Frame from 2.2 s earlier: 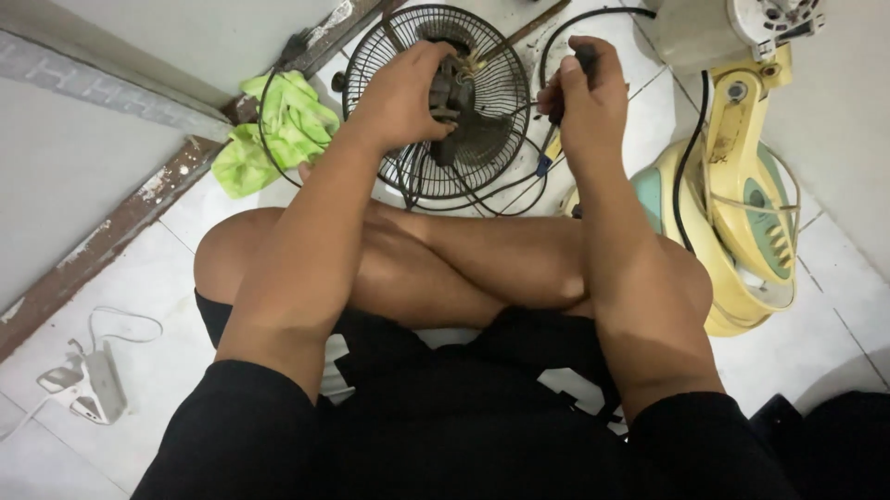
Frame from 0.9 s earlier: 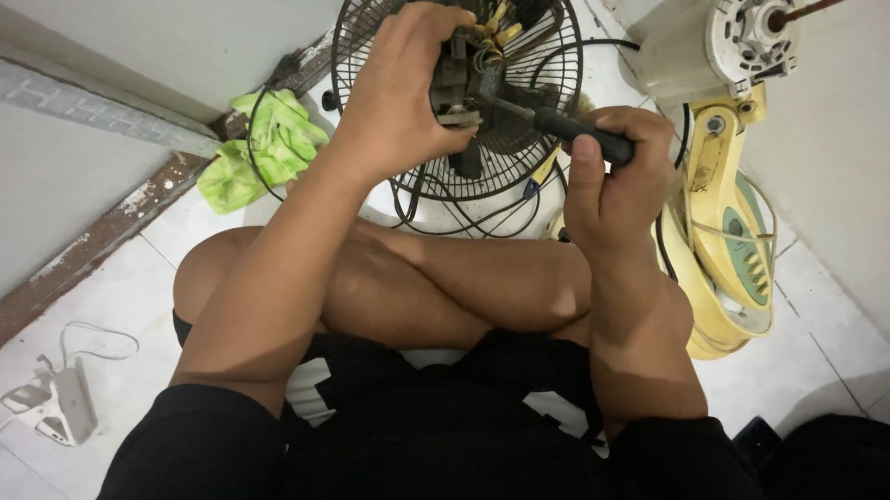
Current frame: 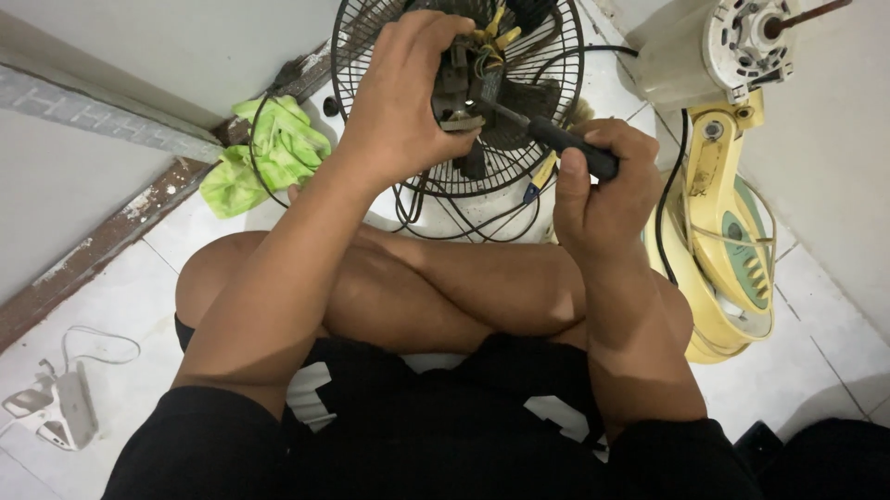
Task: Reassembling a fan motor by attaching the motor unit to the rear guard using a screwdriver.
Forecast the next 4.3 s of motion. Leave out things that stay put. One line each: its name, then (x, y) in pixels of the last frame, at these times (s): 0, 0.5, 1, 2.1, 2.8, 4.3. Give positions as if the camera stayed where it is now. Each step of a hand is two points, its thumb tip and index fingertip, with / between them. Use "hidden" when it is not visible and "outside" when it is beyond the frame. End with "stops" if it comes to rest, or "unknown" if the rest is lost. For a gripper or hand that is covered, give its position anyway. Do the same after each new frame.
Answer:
black wire fan guard with motor: (459, 82) (461, 78) (467, 87) (469, 96) (461, 95) (431, 80)
black-handled screwdriver: (545, 132) (547, 139) (558, 138) (553, 144) (543, 145) (521, 138)
left hand: (468, 129)/(468, 24) (474, 136)/(477, 29) (486, 148)/(478, 48) (482, 146)/(465, 49) (480, 151)/(468, 55) (465, 139)/(459, 52)
right hand: (572, 150)/(597, 134) (559, 153)/(585, 134) (574, 138)/(590, 127) (563, 150)/(577, 139) (557, 152)/(571, 142) (520, 143)/(531, 135)

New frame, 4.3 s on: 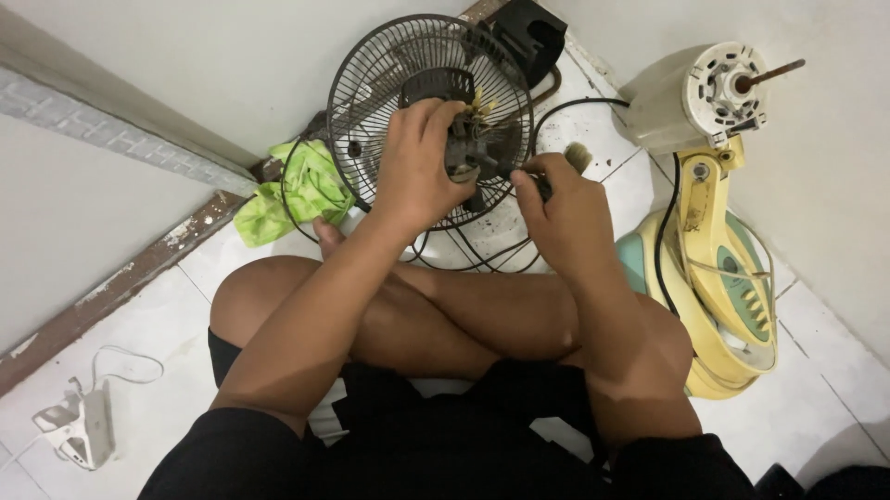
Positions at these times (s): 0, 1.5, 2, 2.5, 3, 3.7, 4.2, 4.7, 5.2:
black wire fan guard with motor: (438, 126) (435, 132) (440, 131) (436, 134) (468, 150) (473, 147) (487, 137) (491, 152) (455, 169)
black-handled screwdriver: (517, 175) (498, 176) (510, 175) (514, 180) (529, 183) (530, 185) (664, 112) (615, 121) (593, 126)
left hand: (468, 176)/(462, 104) (466, 171)/(454, 103) (470, 170)/(456, 109) (464, 174)/(452, 102) (484, 190)/(469, 119) (476, 193)/(467, 123) (472, 196)/(459, 118) (468, 208)/(466, 119) (458, 214)/(478, 144)
right hand: (516, 179)/(526, 172) (509, 198)/(516, 171) (508, 175)/(521, 168) (523, 204)/(512, 189) (538, 179)/(545, 171) (537, 206)/(548, 176) (725, 134)/(702, 106) (618, 130)/(625, 113) (584, 125)/(592, 111)

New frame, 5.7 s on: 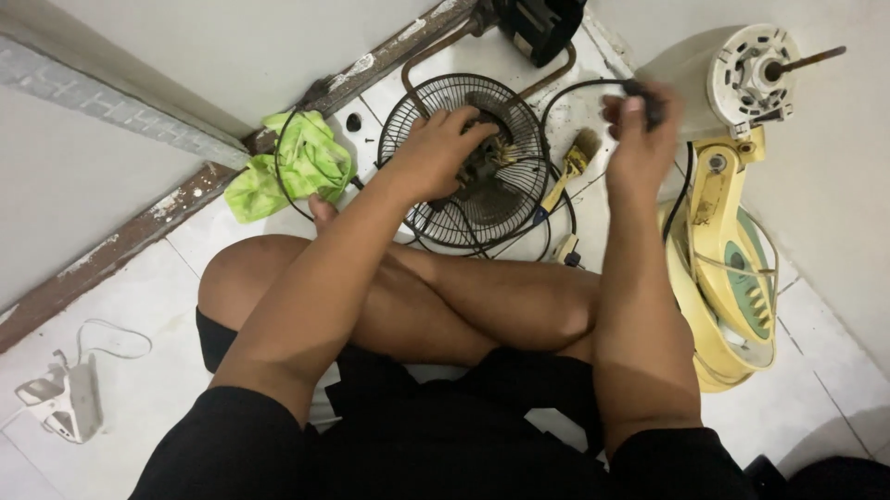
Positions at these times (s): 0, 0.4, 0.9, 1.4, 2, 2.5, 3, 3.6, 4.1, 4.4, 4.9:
black-handled screwdriver: (640, 97) (686, 97) (539, 138) (524, 140) (517, 146) (514, 148) (504, 140) (506, 143) (511, 142) stops
left hand: (436, 177)/(491, 127) (473, 182)/(476, 120) (449, 179)/(469, 126) (448, 177)/(464, 125) (447, 182)/(470, 127) (448, 182)/(471, 132) (486, 167)/(497, 102) (493, 160)/(508, 110) (505, 160)/(512, 126) (502, 164)/(502, 141) (498, 159)/(514, 134)
right hand: (637, 104)/(649, 86) (739, 103)/(714, 86) (555, 134)/(554, 127) (535, 135)/(534, 131) (517, 144)/(523, 137) (510, 148)/(520, 136) (505, 142)/(510, 134) (510, 148)/(503, 128) (512, 149)/(512, 134) (526, 161)/(510, 129) (534, 155)/(509, 126)

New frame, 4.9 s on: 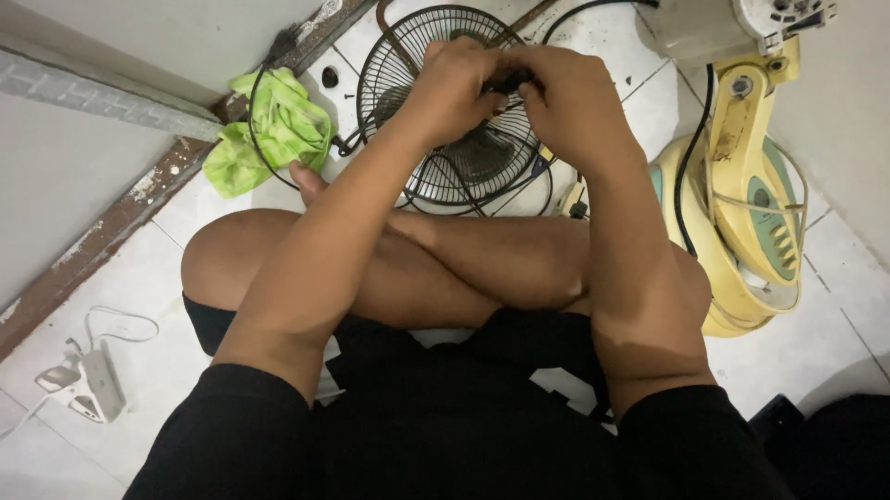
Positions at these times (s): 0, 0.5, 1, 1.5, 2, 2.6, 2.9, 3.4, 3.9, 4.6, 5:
black-handled screwdriver: (513, 81) (512, 81) (518, 72) (503, 90) hidden hidden hidden hidden hidden (536, 128) (552, 96)
left hand: (496, 103)/(513, 71) (501, 104)/(501, 93) (491, 128)/(494, 57) (454, 137)/(477, 60) (457, 137)/(480, 62) (459, 136)/(481, 59) (459, 136)/(479, 59) (462, 136)/(481, 58) (461, 133)/(479, 59) (504, 128)/(520, 92) (489, 89)/(492, 43)
right hand: (535, 95)/(504, 60) (512, 86)/(517, 67) (516, 80)/(526, 75) (509, 94)/(539, 91) (521, 102)/(527, 100) (510, 104)/(527, 98) (505, 107)/(507, 100) (508, 104)/(509, 99) (511, 112)/(518, 114) (532, 146)/(538, 125) (540, 115)/(551, 95)

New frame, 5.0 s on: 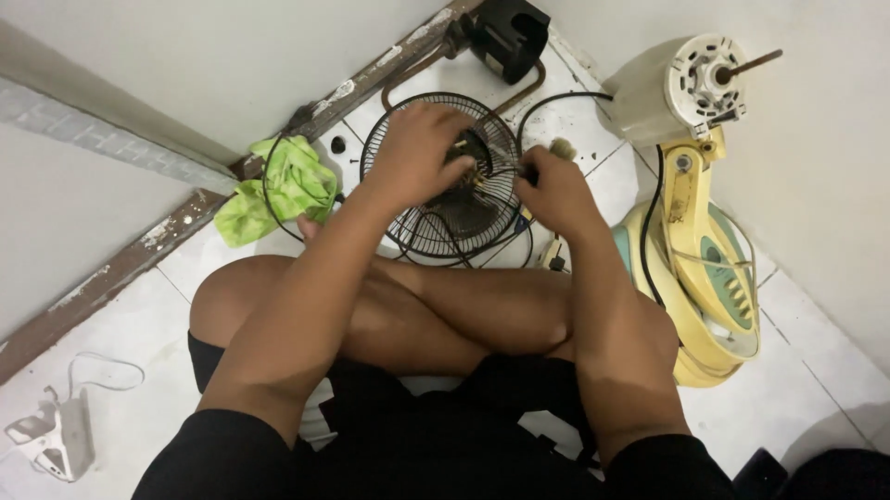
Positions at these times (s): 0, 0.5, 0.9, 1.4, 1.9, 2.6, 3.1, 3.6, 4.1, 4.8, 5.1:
left hand: (470, 164)/(471, 128) (461, 184)/(459, 133) (458, 186)/(456, 134) (454, 184)/(458, 132) (454, 184)/(461, 130) (455, 186)/(460, 132) (454, 187)/(456, 135) (482, 190)/(485, 154) (478, 162)/(479, 159) (475, 162)/(474, 167) (475, 161)/(475, 168)
right hand: (513, 186)/(523, 170) (477, 181)/(482, 174) (479, 181)/(485, 172) (477, 177)/(482, 174) (482, 180)/(484, 173) (483, 179)/(484, 173) (528, 185)/(530, 155) (532, 184)/(531, 157) (525, 181)/(529, 170) (509, 178)/(513, 169) (509, 179)/(512, 174)

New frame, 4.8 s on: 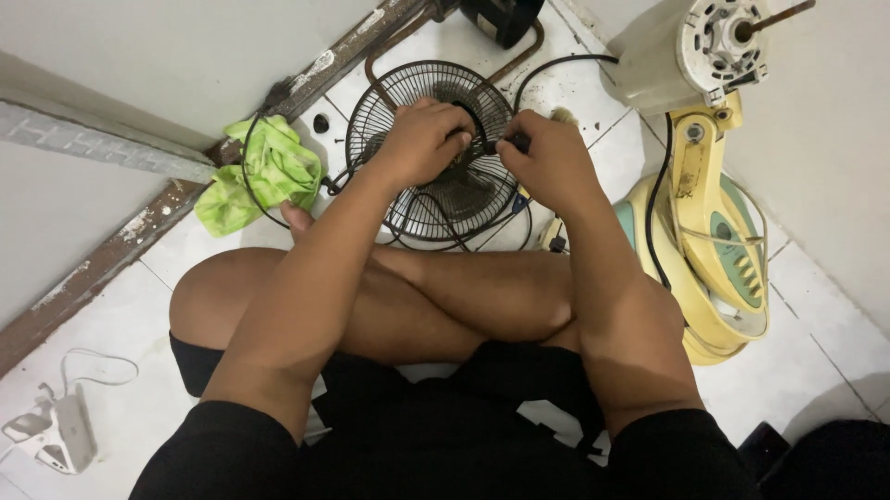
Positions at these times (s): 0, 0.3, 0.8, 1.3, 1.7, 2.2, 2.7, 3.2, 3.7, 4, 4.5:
black-handled screwdriver: (503, 143) (503, 144) (500, 145) (497, 145) (496, 146) (494, 151) (484, 152) (499, 155) (510, 142) (505, 144) (500, 144)
right hand: (504, 147)/(507, 138) (503, 149)/(506, 142) (497, 148)/(501, 143) (499, 153)/(504, 142) (500, 152)/(505, 143) (495, 155)/(500, 148) (481, 162)/(486, 153) (512, 148)/(505, 151) (524, 140)/(518, 140) (517, 141)/(513, 143) (509, 145)/(509, 142)

